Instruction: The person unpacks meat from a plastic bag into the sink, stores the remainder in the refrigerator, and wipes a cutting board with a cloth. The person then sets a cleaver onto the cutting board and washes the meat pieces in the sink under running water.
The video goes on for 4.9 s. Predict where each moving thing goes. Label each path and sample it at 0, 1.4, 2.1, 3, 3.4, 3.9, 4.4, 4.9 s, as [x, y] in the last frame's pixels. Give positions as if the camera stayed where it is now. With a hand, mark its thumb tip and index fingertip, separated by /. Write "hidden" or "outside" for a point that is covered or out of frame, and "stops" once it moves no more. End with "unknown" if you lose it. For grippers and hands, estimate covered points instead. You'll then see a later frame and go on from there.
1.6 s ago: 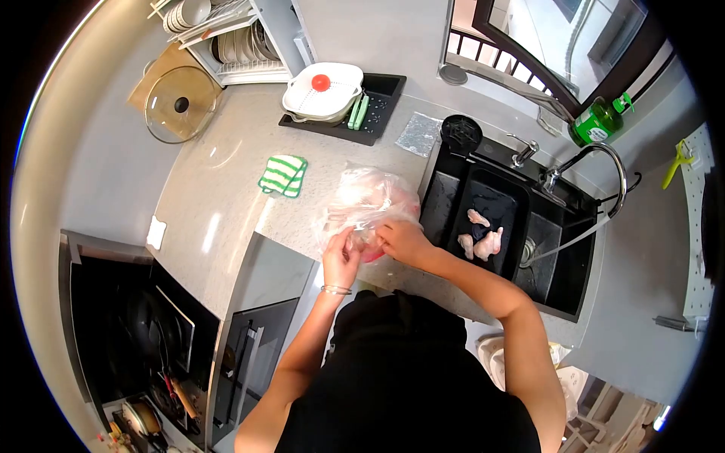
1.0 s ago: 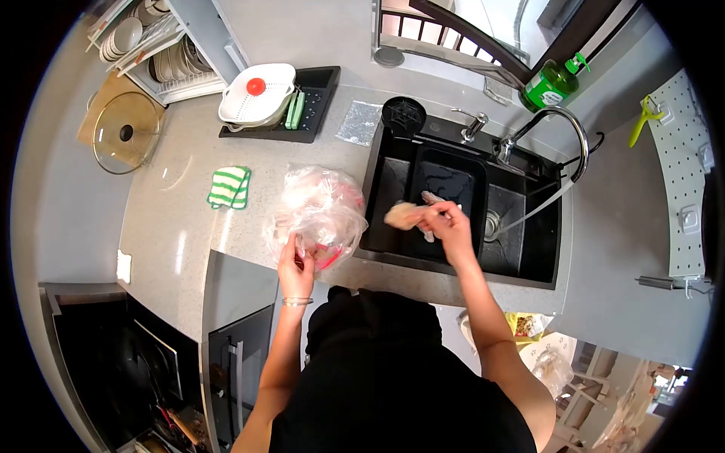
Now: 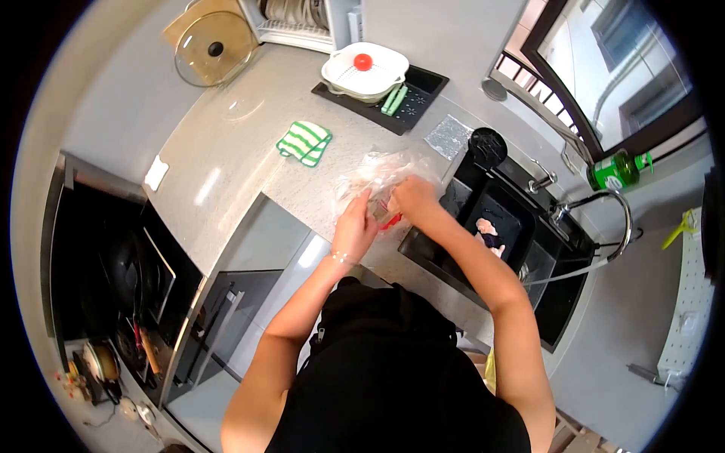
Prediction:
clear plastic bag of meat: [383, 187] [406, 197] [411, 200] [410, 199] [403, 199] [392, 199] [387, 173] [382, 178]
plump raw chicken piece: hidden [465, 190] [483, 277] stops
left hand: [370, 217]/[369, 189] [381, 234]/[385, 208] [378, 240]/[384, 212] [367, 234]/[370, 214] [367, 223]/[358, 210] [354, 225]/[337, 224] [314, 194]/[313, 199] [360, 199]/[362, 189]
right hand: [400, 197]/[400, 197] [463, 208]/[458, 190] [554, 278]/[551, 277] [531, 280]/[529, 286] [480, 237]/[479, 235] [434, 205]/[439, 199] [466, 170]/[457, 174] [424, 149]/[419, 161]

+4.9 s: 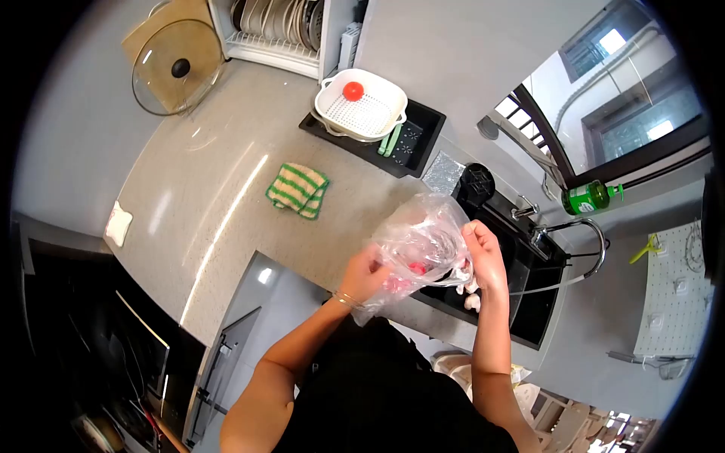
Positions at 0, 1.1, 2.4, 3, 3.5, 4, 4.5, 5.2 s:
clear plastic bag of meat: [417, 249] [361, 427] outside outside outside outside outside outside
left hand: [389, 266]/[388, 254] [332, 434]/[336, 421] outside outside outside outside outside outside
right hand: [466, 227]/[459, 238] [367, 421]/[348, 421] outside outside outside outside outside outside

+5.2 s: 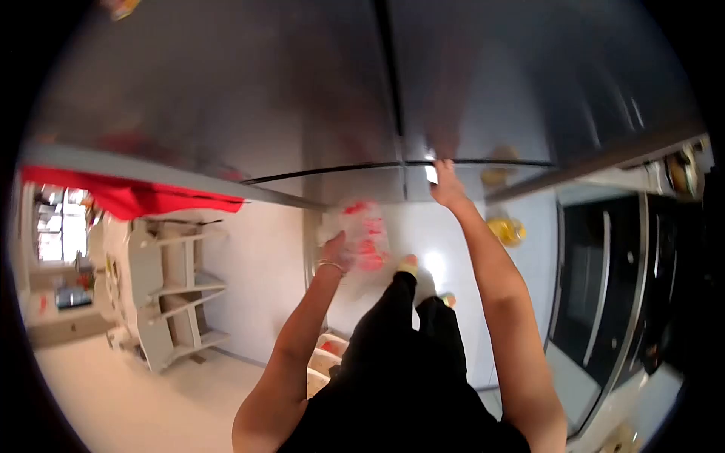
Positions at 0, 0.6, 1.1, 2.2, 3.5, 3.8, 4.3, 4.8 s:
clear plastic bag of meat: [360, 236] [350, 267] [347, 289] [310, 298] [421, 217] [455, 197] [476, 186] [475, 187]
dark gray lower refrigerator door: [470, 181] [472, 210] [515, 260] [527, 243] [550, 240] stops
freezer drawer: hidden [450, 190] [450, 190] [450, 190] [462, 170] [462, 184] [461, 193] [458, 188]
left hand: [348, 234]/[352, 232] [341, 253]/[349, 251] [334, 273]/[343, 268] [285, 286]/[289, 281] [397, 208]/[395, 204] [430, 186]/[429, 186] [465, 171]/[461, 171] [434, 181]/[426, 183]
right hand: [432, 185]/[434, 162] [471, 260]/[468, 246] [537, 312]/[560, 298] [570, 289]/[580, 276] [463, 178]/[465, 169] [464, 210]/[466, 201] [470, 218]/[472, 211] [468, 213]/[469, 205]

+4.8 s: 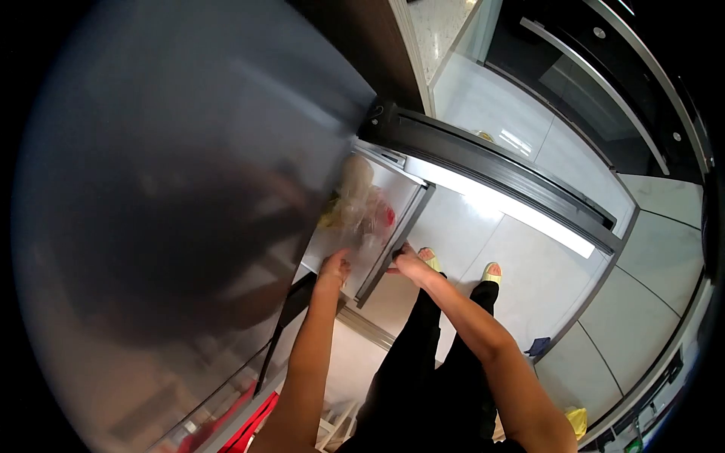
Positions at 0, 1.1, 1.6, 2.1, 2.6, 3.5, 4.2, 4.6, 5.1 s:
dark gray lower refrigerator door: [496, 179] [477, 186] [460, 230] [396, 241] [264, 176] [356, 219] [356, 219] hidden hidden
freezer drawer: [368, 221] [350, 201] [350, 201] [350, 201] hidden hidden hidden hidden hidden
left hand: [344, 249]/[344, 251] [456, 374]/[458, 365] [424, 413]/[422, 404] [369, 407]/[368, 400] [334, 406]/[333, 399] [386, 386]/[390, 373] [560, 389]/[565, 373] [610, 344]/[612, 330] [655, 308]/[655, 305]
right hand: [388, 256]/[386, 237] [617, 217]/[609, 215] [513, 272]/[503, 255] [395, 311]/[391, 305] [320, 282]/[314, 285] [517, 330]/[514, 328] [534, 399]/[532, 397] [539, 396]/[538, 393] [589, 386]/[589, 381]

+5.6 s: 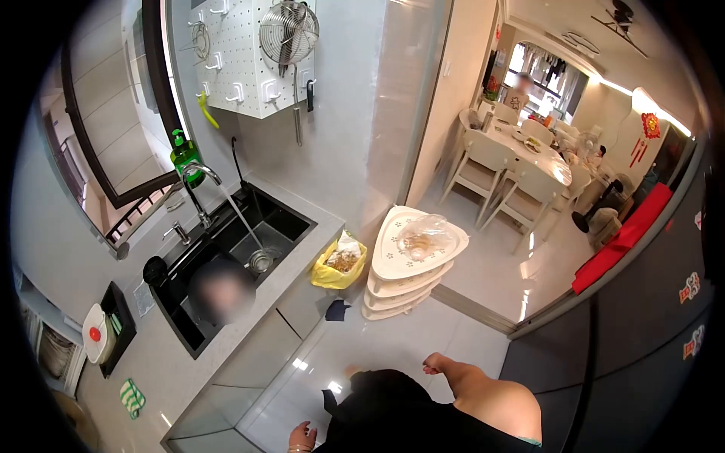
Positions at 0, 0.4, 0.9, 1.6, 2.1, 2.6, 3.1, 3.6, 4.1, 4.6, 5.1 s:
curved chrome faucet spout: [193, 168] [193, 168] [193, 168] [193, 168] [192, 169] [181, 189] stops
left hand: [309, 430]/[305, 428] [314, 430]/[306, 422] [288, 431]/[277, 425] [200, 361]/[175, 380] [198, 358]/[174, 379] [197, 357]/[174, 379] [202, 365]/[174, 381] [197, 370]/[175, 385] [199, 362]/[174, 380] stops
right hand: [421, 362]/[420, 366] [396, 346]/[391, 348] [289, 268]/[285, 268] [245, 216]/[243, 218] [228, 183]/[226, 177] [183, 218]/[178, 206] [226, 259]/[222, 260] [256, 245]/[252, 247] [233, 249]/[230, 252] [212, 253]/[212, 255] [212, 265]/[211, 269]

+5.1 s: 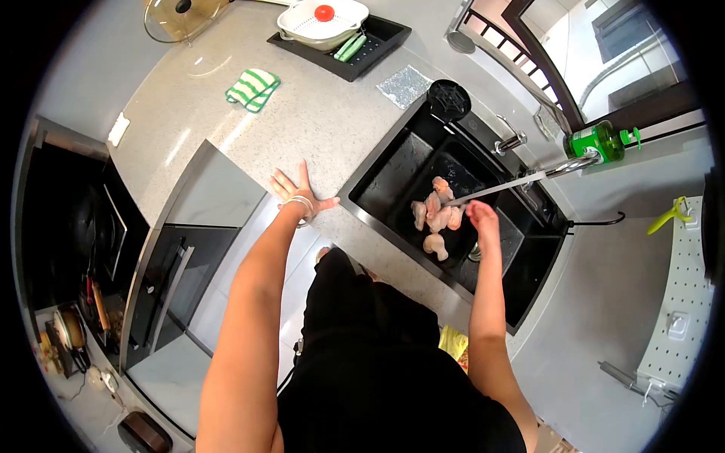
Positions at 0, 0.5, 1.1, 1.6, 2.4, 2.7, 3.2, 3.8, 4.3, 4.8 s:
green and white striped cloth: [253, 89] [253, 89] [253, 89] [253, 89] [253, 89] [253, 89] [256, 89] [248, 105] [247, 101] [260, 107]
wooden cutting board: [185, 9] [185, 9] [185, 9] [185, 9] [185, 9] [185, 9] [185, 9] [185, 9] outside outside
left hand: [340, 205]/[299, 162] [339, 205]/[299, 163] [338, 206]/[298, 164] [335, 205]/[297, 166] [220, 217]/[221, 209] [245, 151]/[249, 127] [254, 104]/[254, 79] [197, 72]/[200, 56] outside outside
right hand: [475, 206]/[469, 204] [438, 216]/[438, 216] [432, 211]/[435, 207] [416, 213]/[414, 207] [272, 149]/[272, 147] [300, 141]/[297, 142] [371, 168]/[366, 167] [239, 86]/[249, 70] [229, 87]/[242, 71] [243, 97]/[252, 83]

